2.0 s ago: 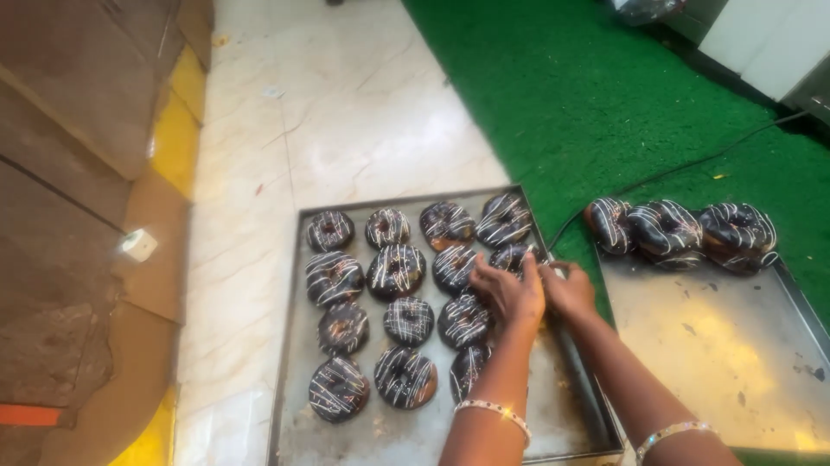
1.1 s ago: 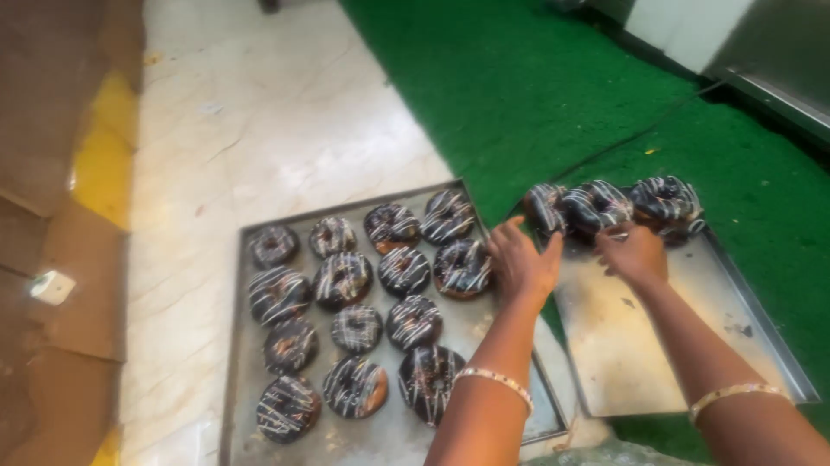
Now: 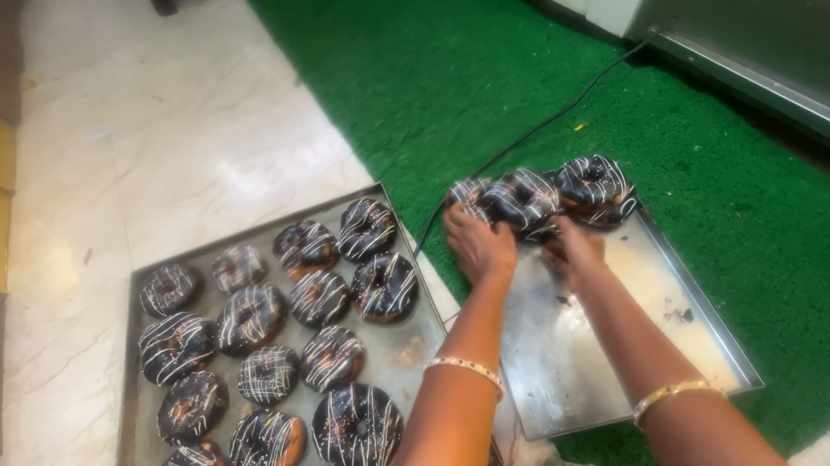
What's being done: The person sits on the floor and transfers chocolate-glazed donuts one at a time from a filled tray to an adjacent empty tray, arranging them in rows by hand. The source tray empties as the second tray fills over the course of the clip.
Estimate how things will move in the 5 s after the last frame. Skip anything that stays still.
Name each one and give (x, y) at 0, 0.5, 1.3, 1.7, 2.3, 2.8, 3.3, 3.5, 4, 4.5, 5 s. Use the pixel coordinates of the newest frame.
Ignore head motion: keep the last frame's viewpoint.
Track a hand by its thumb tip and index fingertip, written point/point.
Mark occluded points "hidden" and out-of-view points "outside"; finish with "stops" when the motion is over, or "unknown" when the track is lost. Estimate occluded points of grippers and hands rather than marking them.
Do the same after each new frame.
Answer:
chocolate-glazed donut: (468, 202) (472, 204) (473, 212) (472, 243) (448, 328) (431, 337) (423, 352) stops
chocolate-glazed donut: (521, 199) (521, 199) (521, 199) (521, 199) (521, 199) (521, 199) (521, 199) (521, 199) (521, 199) (532, 197) (538, 202)
left hand: (505, 225)/(457, 204) (485, 196)/(438, 202) (485, 206)/(447, 210) (459, 221)/(452, 216) (432, 301)/(416, 309) (431, 306)/(385, 302) (441, 281)/(417, 260) (497, 252)/(466, 226) (558, 212)/(524, 210) (542, 199)/(478, 213) (530, 202)/(499, 211)
right hand: (554, 218)/(552, 223) (549, 211)/(565, 212) (539, 220)/(552, 225) (505, 229)/(498, 232) (469, 303)/(468, 305) (453, 313)/(462, 311) (505, 274)/(512, 271) (560, 245)/(570, 241) (610, 225)/(641, 219) (594, 218)/(622, 200) (574, 215)/(592, 214)

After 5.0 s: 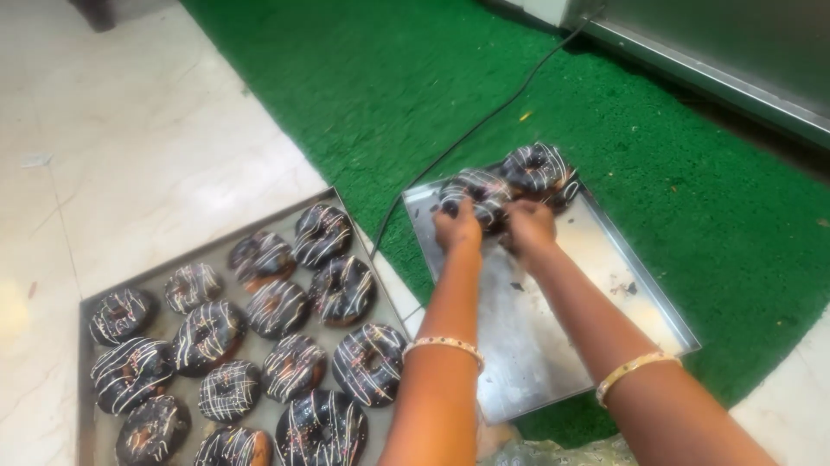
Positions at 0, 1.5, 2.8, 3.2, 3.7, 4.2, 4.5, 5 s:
chocolate-glazed donut: (475, 198) (401, 445) (365, 428) stops
chocolate-glazed donut: (487, 206) (487, 206) (487, 206) (487, 206) (481, 189) (478, 193) (484, 200) (484, 233)
left hand: (468, 199)/(443, 210) (387, 379)/(360, 427) (459, 306)/(450, 293) (517, 206)/(490, 202) (502, 180)/(452, 190) (489, 188)/(455, 199) (490, 202)/(449, 214) (474, 231)/(451, 224)
right hand: (506, 207)/(524, 204) (417, 400)/(419, 387) (521, 276)/(529, 271) (550, 217)/(588, 183) (535, 200)/(568, 183) (547, 198)/(580, 186) (540, 202)/(568, 195) (503, 216)/(501, 227)

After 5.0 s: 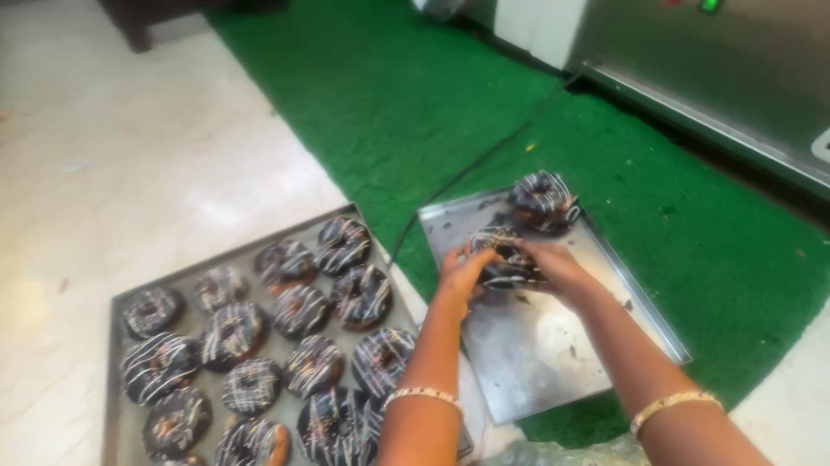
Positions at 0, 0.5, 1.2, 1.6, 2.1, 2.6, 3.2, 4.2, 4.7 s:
chocolate-glazed donut: (502, 258) (354, 387) outside outside outside stops
left hand: (493, 255)/(470, 248) (312, 397)/(320, 386) outside outside outside (354, 370)/(307, 343) (517, 257)/(485, 251) (543, 194)/(506, 194) (535, 192)/(517, 198)
right hand: (521, 243)/(518, 253) (354, 355)/(372, 338) outside/(215, 455) outside outside/(218, 455) (427, 308)/(424, 305) (576, 237)/(602, 227) (536, 234)/(570, 174) (526, 240)/(570, 177)

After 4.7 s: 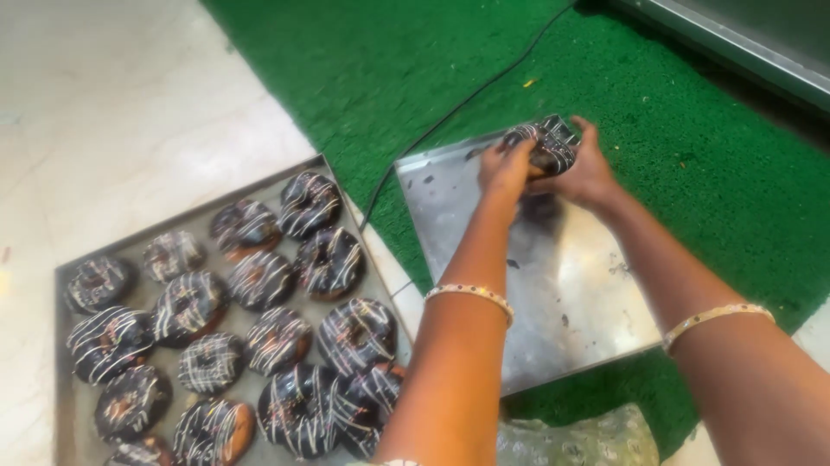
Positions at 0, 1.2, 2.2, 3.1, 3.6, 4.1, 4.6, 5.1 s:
chocolate-glazed donut: (537, 149) (296, 366) (222, 441) outside stops
chocolate-glazed donut: (559, 133) (559, 133) (559, 133) (559, 133) (559, 133) (559, 133) (538, 149) (526, 164)
left hand: (534, 135)/(513, 143) (244, 347)/(264, 355) (190, 402)/(177, 420) (425, 192)/(419, 198) (495, 146)/(467, 150) (524, 146)/(472, 144) (538, 152)/(489, 146) (514, 159)/(488, 166)
right hand: (523, 193)/(576, 115) (276, 387)/(295, 341) (182, 452)/(210, 405) (470, 222)/(471, 209) (540, 187)/(577, 150) (537, 170)/(584, 140) (543, 152)/(579, 144) (541, 158)/(560, 157)

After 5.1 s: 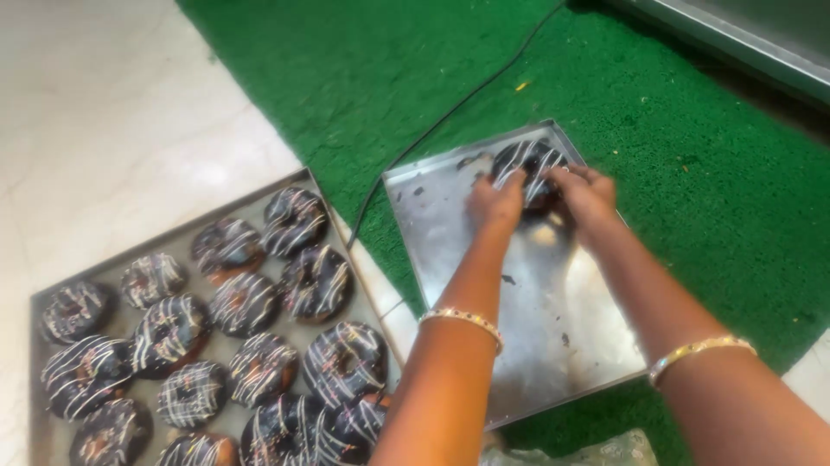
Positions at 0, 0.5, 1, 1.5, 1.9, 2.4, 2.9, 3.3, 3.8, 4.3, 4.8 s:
chocolate-glazed donut: (530, 172) (461, 203) (321, 287) (244, 353) (229, 377) (183, 428) (189, 443) (159, 400) stops
left hand: (519, 171)/(490, 177) (433, 206)/(434, 222) (271, 312)/(272, 307) (144, 394)/(175, 380) (120, 412)/(151, 411) outside outside outside/(125, 450) (364, 377)/(330, 337) (488, 461)/(457, 379) (297, 417)/(240, 382)
right hand: (549, 171)/(568, 167) (477, 211)/(492, 187) (312, 324)/(335, 281) (172, 422)/(223, 352) (127, 453)/(176, 396) outside/(128, 451) outside/(164, 449) (271, 433)/(278, 401) (489, 351)/(487, 311) (589, 372)/(583, 324) (488, 380)/(482, 346)

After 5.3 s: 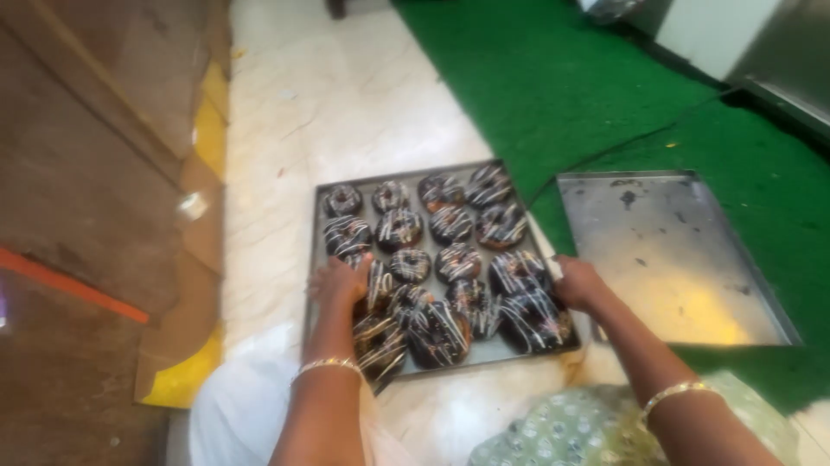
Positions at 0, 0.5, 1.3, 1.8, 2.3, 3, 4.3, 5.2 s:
large dark-rimmed baking tray: (434, 265) (435, 264) (439, 264) (435, 256) (449, 247) stops
shiny steel tray: (661, 255) (661, 255) (661, 255) (661, 255) (661, 255) (676, 256) (649, 314) (649, 310)
left hand: (369, 255)/(327, 259) (328, 278)/(311, 286) (309, 270)/(305, 274) (320, 244)/(317, 239) (401, 204)/(400, 189) (618, 294)/(608, 264) (553, 379)/(554, 322) (556, 232)/(538, 219)
right hand: (561, 284)/(555, 259) (551, 272)/(550, 250) (537, 252)/(552, 252) (539, 262)/(556, 263) (561, 243)/(578, 257) (616, 305)/(633, 276) (624, 390)/(619, 383) (600, 244)/(616, 219)

